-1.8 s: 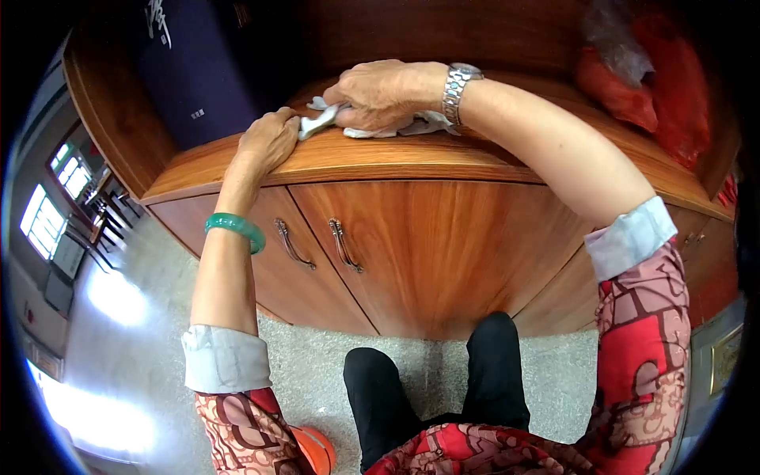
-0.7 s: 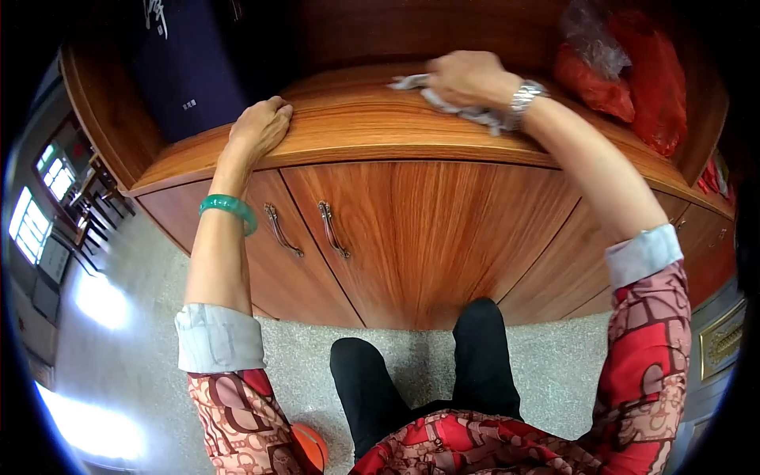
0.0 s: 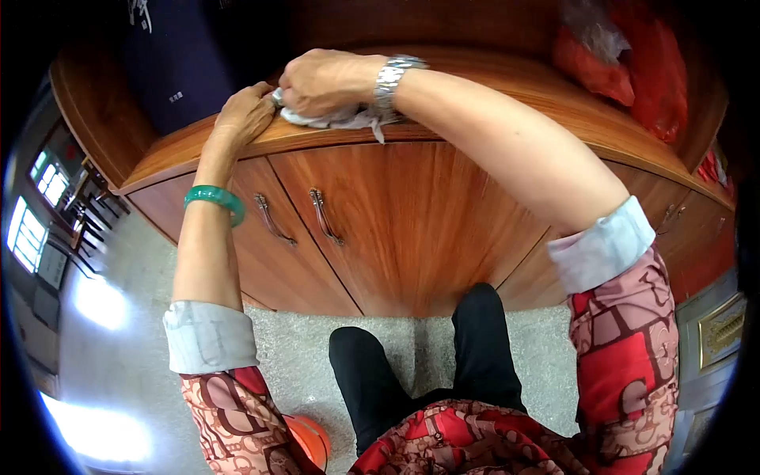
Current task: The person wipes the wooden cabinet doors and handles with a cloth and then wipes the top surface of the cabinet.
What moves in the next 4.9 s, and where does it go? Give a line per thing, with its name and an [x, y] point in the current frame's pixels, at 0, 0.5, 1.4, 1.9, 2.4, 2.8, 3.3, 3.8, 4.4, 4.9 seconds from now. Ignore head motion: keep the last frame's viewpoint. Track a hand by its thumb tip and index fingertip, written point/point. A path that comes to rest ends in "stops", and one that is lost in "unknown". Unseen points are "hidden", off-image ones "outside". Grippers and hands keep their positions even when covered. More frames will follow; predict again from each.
white cleaning cloth: [330, 118] [515, 91] [526, 95] [323, 109] [516, 85] [356, 99] [445, 90] [382, 99] [526, 94] [302, 114]
right hand: [297, 101]/[312, 103] [481, 65]/[494, 68] [512, 71]/[517, 76] [334, 99]/[346, 106] [493, 64]/[503, 70] [318, 90]/[347, 91] [466, 84]/[467, 91] [365, 89]/[400, 102] [492, 74]/[505, 75] [297, 115]/[344, 123]

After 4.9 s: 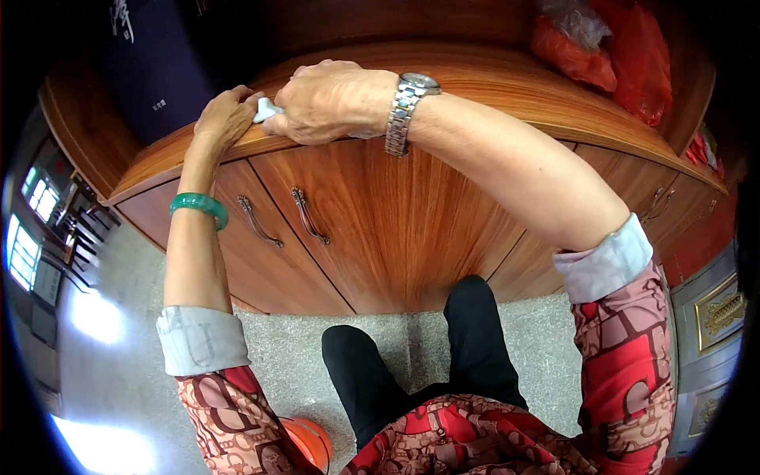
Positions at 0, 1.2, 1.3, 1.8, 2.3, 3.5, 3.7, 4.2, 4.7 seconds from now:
white cleaning cloth: [279, 115] [352, 100] [391, 88] [553, 100] [350, 103] [306, 116] [359, 92] [521, 80] [346, 100]
right hand: [274, 116]/[321, 122] [357, 95]/[383, 105] [407, 84]/[413, 90] [537, 82]/[546, 86] [329, 92]/[360, 102] [280, 110]/[316, 116] [359, 83]/[378, 96] [498, 67]/[514, 77] [323, 94]/[350, 93]

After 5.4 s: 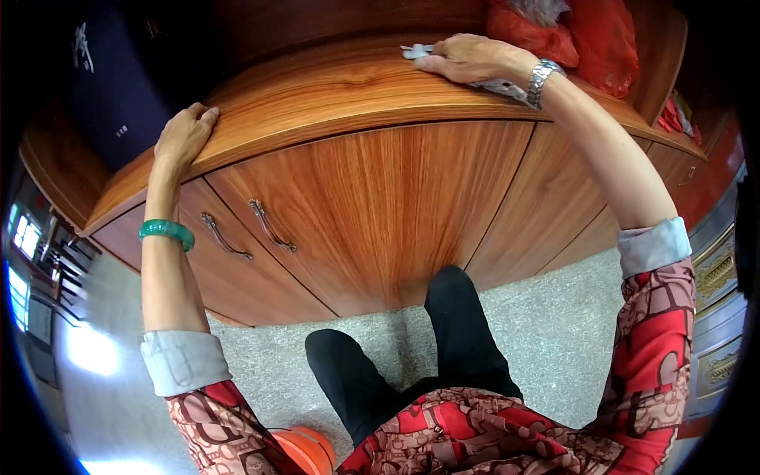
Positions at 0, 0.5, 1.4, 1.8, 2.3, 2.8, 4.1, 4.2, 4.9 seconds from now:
white cleaning cloth: [475, 77] [306, 103] [310, 107] [297, 89] [288, 125] [276, 103] [256, 114] [257, 118] [272, 106]
right hand: [418, 61]/[437, 58] [245, 116]/[279, 102] [256, 117]/[283, 93] [248, 109]/[271, 91] [245, 134]/[272, 115] [225, 112]/[259, 100] [221, 121]/[254, 106] [224, 126]/[256, 109] [219, 120]/[251, 105]

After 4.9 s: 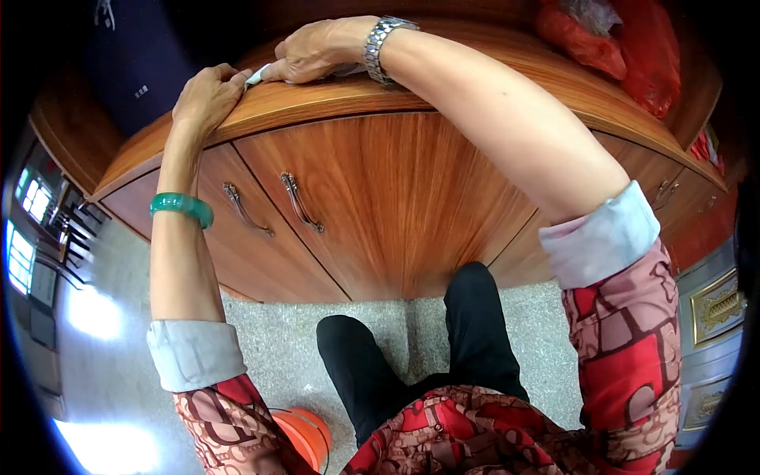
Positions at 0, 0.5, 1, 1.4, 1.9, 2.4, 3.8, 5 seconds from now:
white cleaning cloth: [315, 72] [335, 94] [318, 71] [327, 84] [328, 67] [331, 81] [346, 70] [336, 66]
right hand: [255, 81]/[290, 70] [278, 94]/[316, 87] [272, 74]/[294, 77] [289, 84]/[317, 77] [293, 67]/[293, 64] [302, 82]/[331, 78] [299, 72]/[322, 66] [305, 64]/[300, 66]

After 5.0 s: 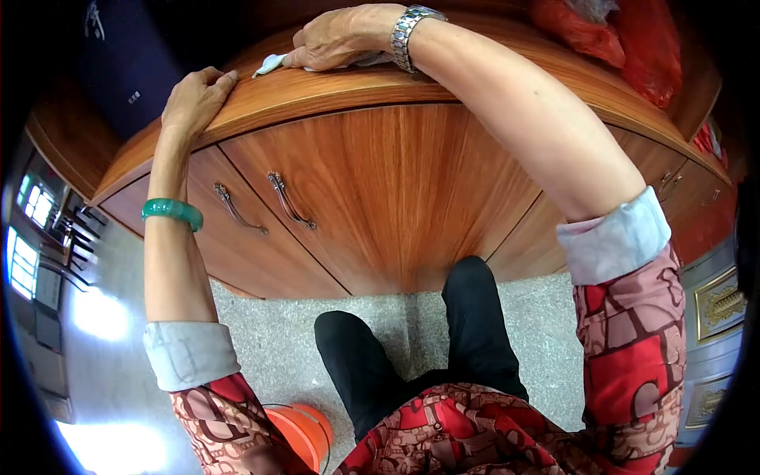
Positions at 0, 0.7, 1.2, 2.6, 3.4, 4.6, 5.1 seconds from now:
white cleaning cloth: [321, 63] [317, 72] [315, 71] [327, 67] [337, 79] [335, 66] [353, 60]
right hand: [288, 63]/[286, 65] [290, 66]/[309, 68] [288, 63]/[314, 59] [276, 65]/[317, 62] [284, 82]/[329, 76] [299, 70]/[338, 69] [340, 44]/[348, 52]

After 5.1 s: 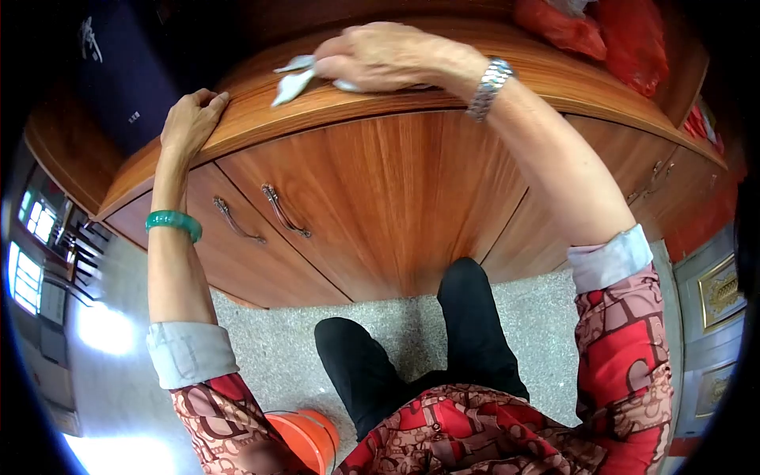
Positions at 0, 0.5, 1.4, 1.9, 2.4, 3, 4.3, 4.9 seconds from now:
white cleaning cloth: [332, 77] [398, 52] [417, 63] [372, 77] [385, 82] [421, 65] [397, 69] [388, 85]
right hand: [317, 64]/[328, 69] [393, 46]/[400, 46] [409, 54]/[406, 53] [335, 87]/[369, 86] [359, 57]/[361, 64] [397, 42]/[423, 61] [350, 50]/[385, 57] [339, 73]/[367, 70]

